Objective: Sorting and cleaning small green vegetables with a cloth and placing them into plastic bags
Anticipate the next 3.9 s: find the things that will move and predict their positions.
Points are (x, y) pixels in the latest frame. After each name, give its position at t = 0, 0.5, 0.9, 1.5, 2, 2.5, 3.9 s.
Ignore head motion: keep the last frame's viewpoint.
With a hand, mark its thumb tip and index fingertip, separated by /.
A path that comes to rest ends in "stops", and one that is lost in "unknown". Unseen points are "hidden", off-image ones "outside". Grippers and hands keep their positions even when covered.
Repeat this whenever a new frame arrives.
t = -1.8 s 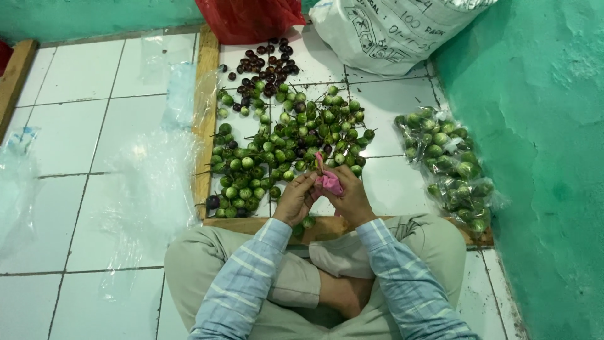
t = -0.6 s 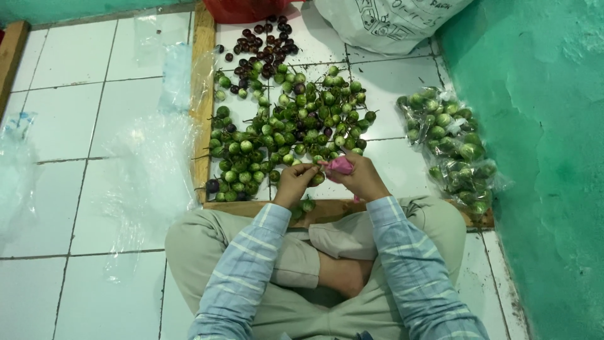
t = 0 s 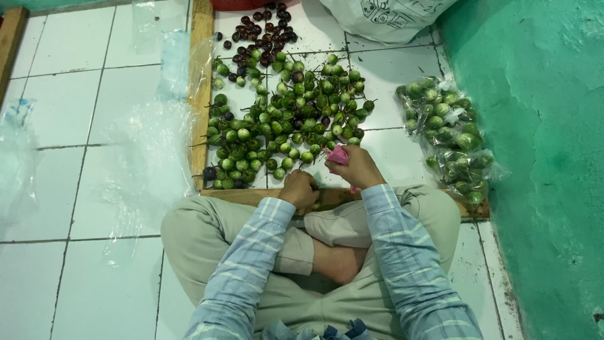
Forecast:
pink cloth: (338, 156) (327, 170) (322, 172) (327, 171) stops
small clear plastic bag: hidden hidden hidden hidden hidden (161, 184) (269, 157)
left hand: (317, 191)/(315, 191) (321, 194)/(318, 191) (299, 182)/(297, 176) (153, 198)/(151, 198) (157, 211)/(145, 217) (161, 207)/(142, 202) (279, 174)/(265, 163)
right hand: (326, 168)/(337, 165) (330, 183)/(331, 163) (315, 172)/(316, 156) (174, 197)/(177, 190) (167, 196)/(178, 188) (172, 188)/(182, 185) (282, 143)/(275, 140)

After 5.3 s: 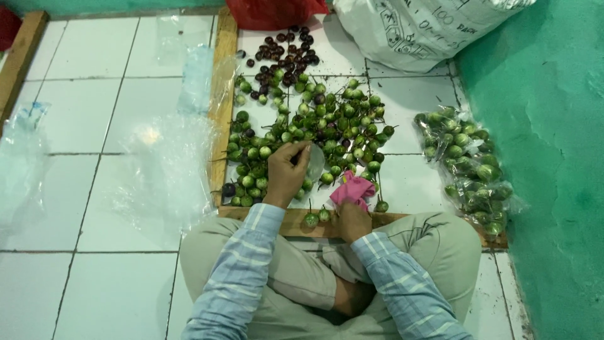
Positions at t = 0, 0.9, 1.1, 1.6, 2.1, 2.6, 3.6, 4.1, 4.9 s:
small clear plastic bag: (314, 162) (323, 164) (322, 166) (319, 166) (317, 172) (323, 173) (321, 177) (321, 176) (315, 180)
small round green eggplant: hidden (335, 176) (320, 166) (312, 177) (312, 176) (315, 179) (315, 182) (316, 180) hidden
small round green eggplant: (325, 216) (325, 216) (325, 216) (325, 216) (324, 214) (339, 185) (315, 189) (314, 186) hidden
small round green eggplant: (311, 220) (311, 220) (311, 220) (311, 220) (311, 220) (311, 220) (307, 219) (325, 203) (326, 173)
left hand: (307, 146)/(313, 144) (311, 150)/(318, 140) (312, 153)/(319, 145) (308, 151)/(315, 147) (310, 152)/(314, 152) (316, 153)/(321, 153) (313, 155)/(318, 154) (311, 155)/(316, 154) (311, 157)/(315, 158)
right hand: (330, 216)/(341, 213) (331, 180)/(328, 176) (319, 172)/(325, 160) (331, 159)/(329, 149) (323, 223)/(321, 208) (332, 195)/(336, 173) (305, 230)/(303, 214) (320, 214)/(322, 194) (324, 177)/(330, 166)

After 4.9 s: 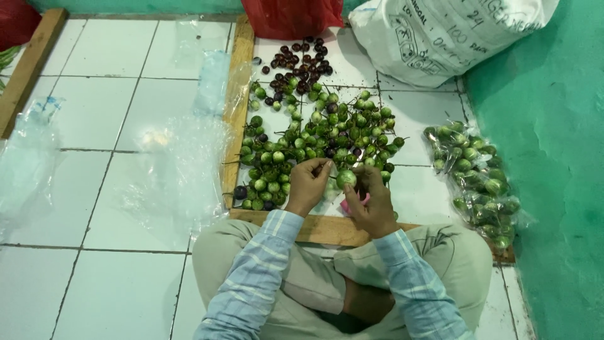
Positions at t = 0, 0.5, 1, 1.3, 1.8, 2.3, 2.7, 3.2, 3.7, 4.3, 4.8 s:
small clear plastic bag: (332, 186) (332, 186) (330, 180) (332, 176) (345, 178) (333, 211) (339, 215) (358, 198) (375, 224) (346, 221) (339, 208)
small round green eggplant: (346, 179) (337, 172) (332, 166) (330, 185) hidden hidden hidden hidden hidden hidden hidden
left hand: (329, 163)/(332, 164) (329, 162)/(332, 162) (322, 156)/(326, 157) (324, 152)/(329, 152) (353, 183)/(355, 191) (344, 189)/(339, 204) (350, 208)/(345, 216) (356, 190)/(357, 190) (373, 204)/(381, 205) (339, 209)/(344, 205) (335, 203)/(337, 195)
right hand: (345, 183)/(352, 172) (338, 179)/(343, 167) (335, 180)/(337, 163) (339, 170)/(339, 170) (346, 156)/(344, 159) (344, 183)/(331, 163) (360, 208)/(355, 223) (369, 188)/(372, 194) (367, 202)/(365, 204) (345, 208)/(342, 203) (346, 212)/(343, 197)

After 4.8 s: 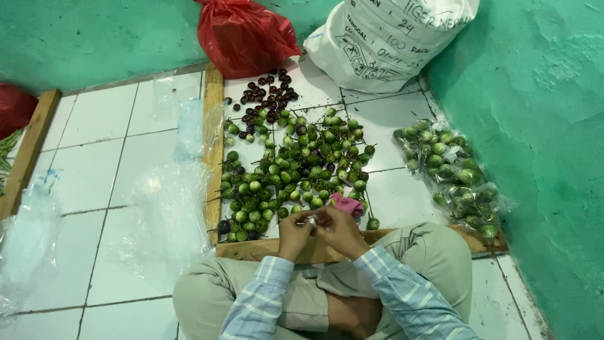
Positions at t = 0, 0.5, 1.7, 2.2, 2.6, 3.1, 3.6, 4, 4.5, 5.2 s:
pink cloth: (347, 204) (347, 204) (347, 204) (347, 204) (347, 204) (347, 204) (347, 204) (332, 219) (347, 194) (345, 192)
small clear plastic bag: (313, 227) (319, 217) (332, 202) (400, 161) (448, 155) (449, 157) hidden hidden hidden hidden
left hand: (311, 222)/(313, 214) (316, 212)/(316, 210) (335, 196)/(332, 194) (394, 168)/(378, 163) (438, 166)/(426, 150) (437, 183)/(438, 166) (308, 259)/(301, 248) (313, 250)/(307, 239) (313, 255)/(306, 248) (300, 212)/(292, 207)
right hand: (315, 230)/(310, 216) (320, 218)/(316, 202) (334, 215)/(335, 182) (407, 168)/(414, 151) (466, 158)/(477, 149) (466, 162)/(482, 150) (352, 201)/(358, 191) (340, 227)/(338, 217) (354, 186)/(349, 190) (357, 176)/(343, 185)

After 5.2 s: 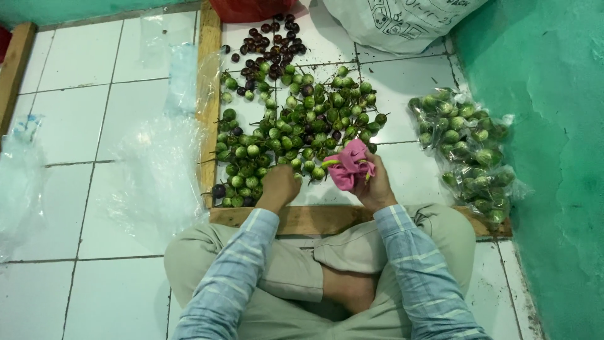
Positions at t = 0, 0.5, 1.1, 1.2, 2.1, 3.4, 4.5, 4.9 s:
pink cloth: (349, 165) (334, 166) (330, 163) (328, 168) (337, 165) (356, 155) (334, 172) (338, 170)
small round green eggplant: hidden hidden (320, 159) (319, 163) (324, 166) (316, 170) (324, 176) (324, 174)
left hand: (298, 181)/(290, 175) (295, 148)/(293, 147) (317, 151)/(320, 151) (315, 155)/(317, 156) (321, 159)/(324, 158) (326, 172)/(312, 160) (322, 170)/(324, 171) (329, 177)/(330, 181)
right hand: (365, 149)/(348, 157) (348, 152)/(336, 162) (316, 174)/(333, 139) (317, 173)/(327, 152) (332, 169)/(329, 163) (358, 152)/(350, 152) (326, 175)/(331, 170) (318, 175)/(322, 170)

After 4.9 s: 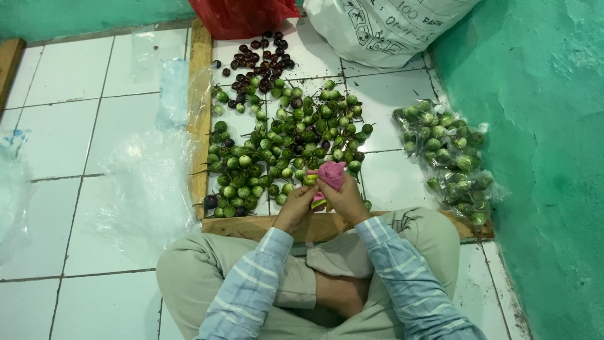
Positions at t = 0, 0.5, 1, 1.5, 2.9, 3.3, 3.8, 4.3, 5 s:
pink cloth: (329, 177) (317, 184) (342, 168) (334, 177) (331, 176) (339, 173) (382, 163) (398, 157) (392, 156)
small round green eggplant: (316, 182) (316, 180) (316, 178) (316, 178) (308, 201) (306, 210) (303, 222) stops
left hand: (321, 184)/(322, 188) (311, 182)/(313, 185) (309, 176)/(309, 175) (319, 183)/(314, 169) (314, 199)/(303, 192) (301, 224)/(298, 221) (309, 225)/(297, 223) (325, 210)/(315, 201) (340, 185)/(337, 178)
right hand: (311, 182)/(314, 177) (306, 192)/(312, 174) (338, 159)/(332, 158) (322, 171)/(321, 186) (315, 182)/(319, 187) (326, 174)/(328, 176) (383, 150)/(377, 153) (412, 147)/(397, 147) (407, 144)/(390, 147)

